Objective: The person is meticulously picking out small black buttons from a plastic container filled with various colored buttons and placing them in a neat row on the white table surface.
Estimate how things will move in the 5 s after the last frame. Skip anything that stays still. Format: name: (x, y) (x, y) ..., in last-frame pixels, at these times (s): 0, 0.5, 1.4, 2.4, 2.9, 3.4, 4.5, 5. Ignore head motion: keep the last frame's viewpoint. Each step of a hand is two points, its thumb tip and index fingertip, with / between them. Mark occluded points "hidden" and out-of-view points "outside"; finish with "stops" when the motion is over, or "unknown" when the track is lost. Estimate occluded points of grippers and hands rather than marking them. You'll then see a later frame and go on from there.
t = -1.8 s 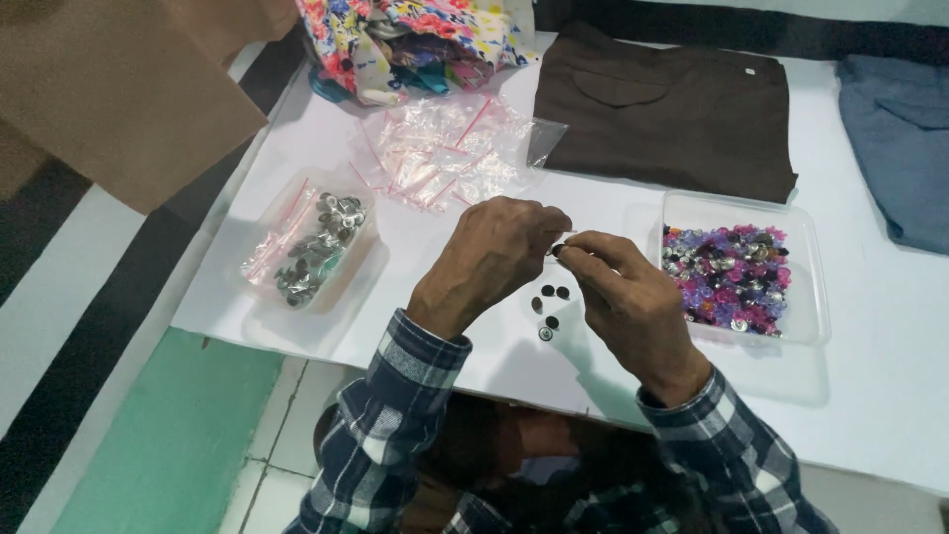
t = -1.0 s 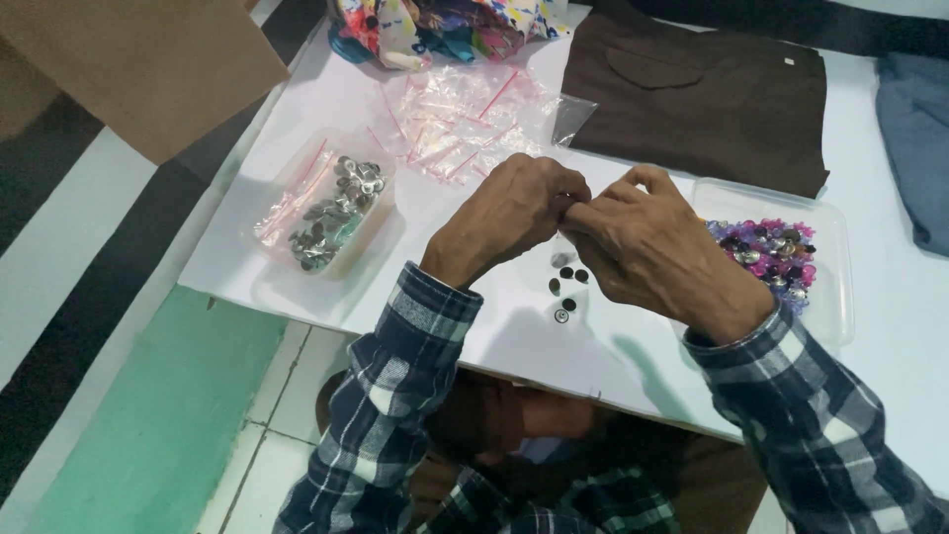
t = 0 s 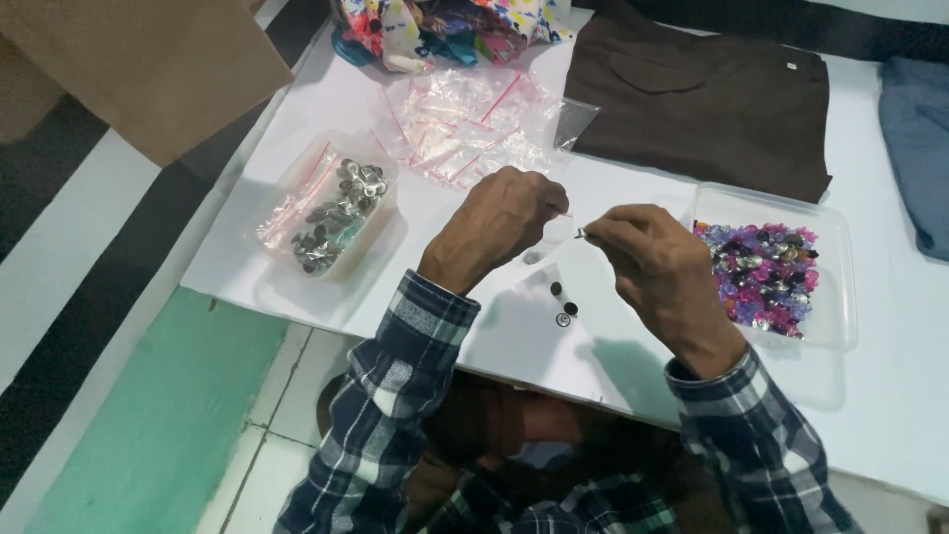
small clear zip bag: (546, 240) (545, 244) (538, 235) (538, 237) (553, 242) (554, 253) stops
small black button: (556, 289) (556, 289) (579, 291) hidden hidden hidden hidden hidden
small black button: (571, 309) (571, 309) (571, 309) (568, 301) (604, 273) hidden hidden hidden
silver-backed round button: (564, 320) (564, 320) (564, 320) (564, 320) (564, 320) (564, 320) (597, 238) hidden
left hand: (551, 209)/(565, 212) (556, 207)/(568, 214) (539, 204)/(550, 207) (541, 207)/(552, 208) (556, 210)/(570, 210) (560, 217)/(575, 224) stops
right hand: (598, 238)/(586, 231) (562, 220)/(549, 211) (599, 292)/(583, 284) (593, 318)/(577, 308) (598, 284)/(593, 267) (572, 231)/(566, 227) (598, 244)/(602, 238) (583, 238)/(577, 234)

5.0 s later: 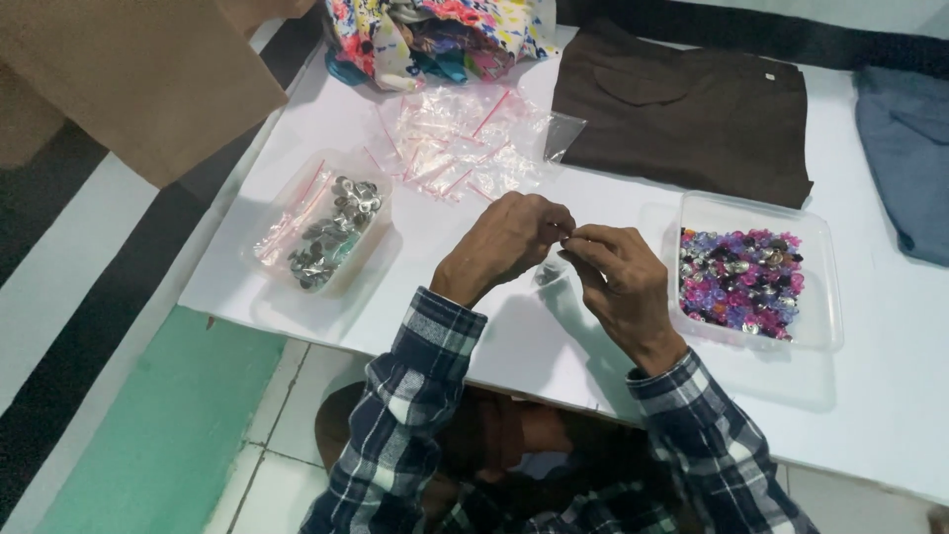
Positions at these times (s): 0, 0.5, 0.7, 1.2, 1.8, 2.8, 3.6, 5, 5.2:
small clear zip bag: (552, 264) (558, 267) (554, 268) (528, 286) (400, 192) (343, 205) (387, 198) hidden hidden
left hand: (555, 232)/(571, 236) (557, 229)/(569, 232) (556, 238)/(570, 238) (545, 251)/(543, 253) (383, 170)/(395, 161) (309, 208)/(314, 189) (365, 212)/(366, 177) (668, 267)/(674, 268) (676, 266)/(683, 259)
right hand: (571, 249)/(566, 246) (570, 254)/(573, 237) (568, 247)/(569, 241) (553, 256)/(550, 251) (405, 170)/(395, 155) (380, 202)/(353, 176) (425, 230)/(414, 192) (715, 283)/(709, 281) (705, 287)/(707, 277)

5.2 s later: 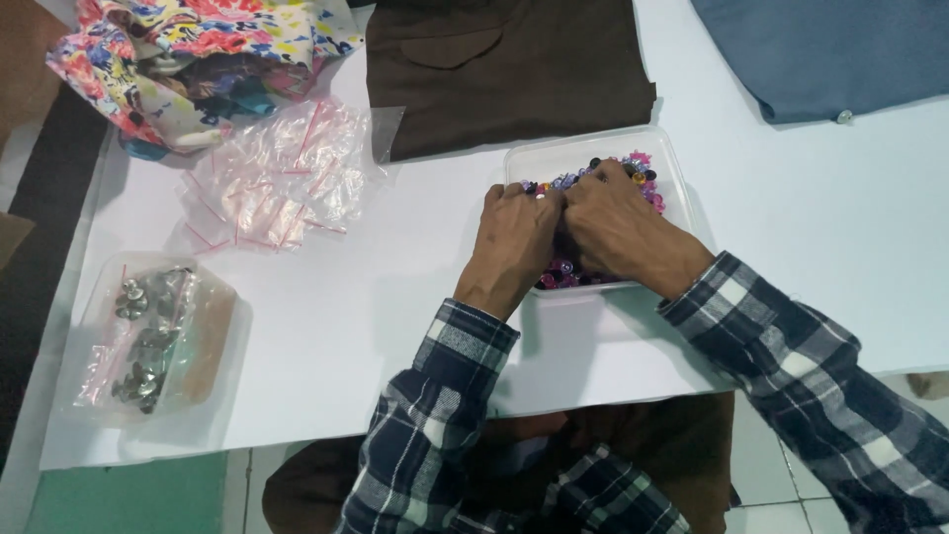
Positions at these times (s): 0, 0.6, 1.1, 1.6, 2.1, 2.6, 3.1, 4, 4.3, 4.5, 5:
left hand: (541, 231)/(548, 220) (543, 233)/(557, 199) (568, 216)/(577, 201) (562, 207)/(570, 196) (531, 194)/(535, 190) (531, 199)/(533, 193) (534, 197)/(540, 178) (529, 186)/(535, 173) (527, 186)/(531, 173) (525, 190)/(530, 177) (530, 191)/(535, 179)
right hand: (584, 239)/(583, 227) (575, 208)/(568, 201) (570, 206)/(560, 211) (574, 197)/(559, 203) (571, 221)/(554, 214) (560, 227)/(555, 215) (567, 185)/(552, 178) (566, 235)/(538, 244) (576, 200)/(556, 202) (558, 213)/(553, 209) (567, 185)/(564, 187)

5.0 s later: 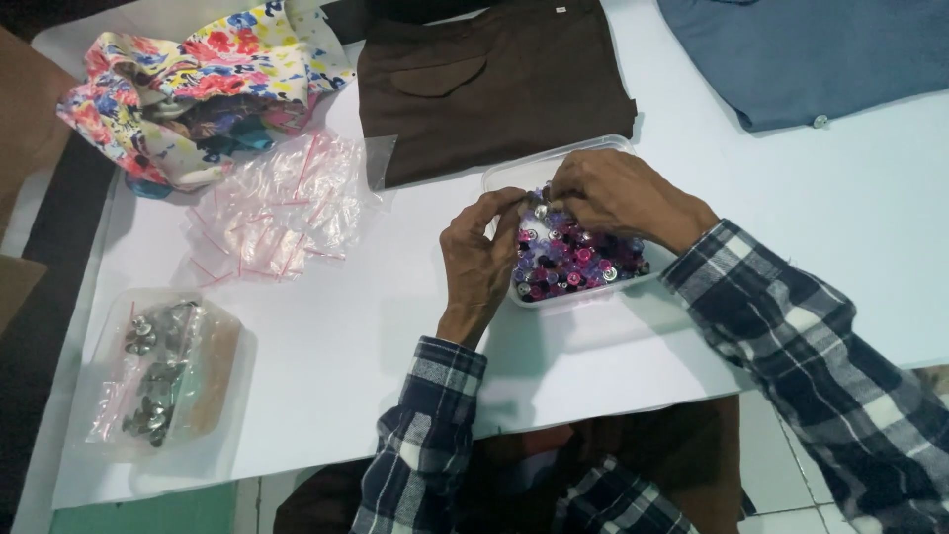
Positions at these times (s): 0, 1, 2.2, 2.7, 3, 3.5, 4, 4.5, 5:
left hand: (523, 206)/(527, 194) (515, 209)/(518, 197) (517, 205)/(519, 202) (514, 205)/(518, 198) (514, 206)/(518, 199) (517, 205)/(521, 195) (395, 303)/(393, 289) (410, 318)/(408, 302) (401, 298)/(398, 283)
right hand: (559, 198)/(557, 200) (555, 213)/(550, 214) (555, 206)/(549, 205) (544, 188)/(537, 199) (547, 181)/(547, 198) (524, 189)/(526, 206) (403, 277)/(410, 284) (430, 305)/(433, 307) (553, 205)/(552, 200)

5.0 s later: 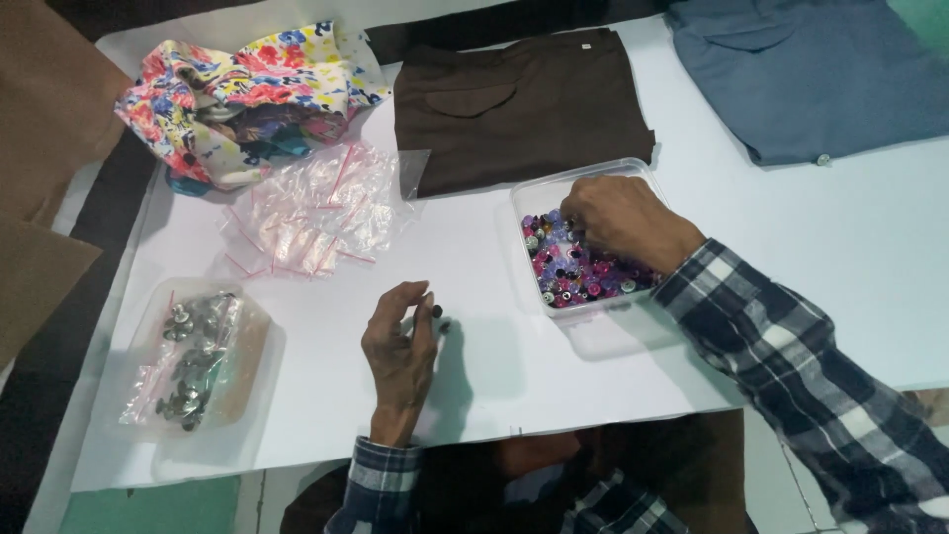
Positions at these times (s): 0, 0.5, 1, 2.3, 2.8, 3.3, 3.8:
left hand: (430, 301)/(429, 286) (537, 240)/(546, 229) (535, 250)/(545, 243) (556, 216)/(562, 214) (548, 213)/(555, 205) (541, 213)/(543, 199) (541, 213)/(545, 208)
right hand: (577, 222)/(575, 218) (577, 219)/(566, 207) (567, 230)/(565, 210) (569, 220)/(564, 219) (568, 226)/(558, 225) (580, 240)/(578, 239) (576, 241)/(576, 241)

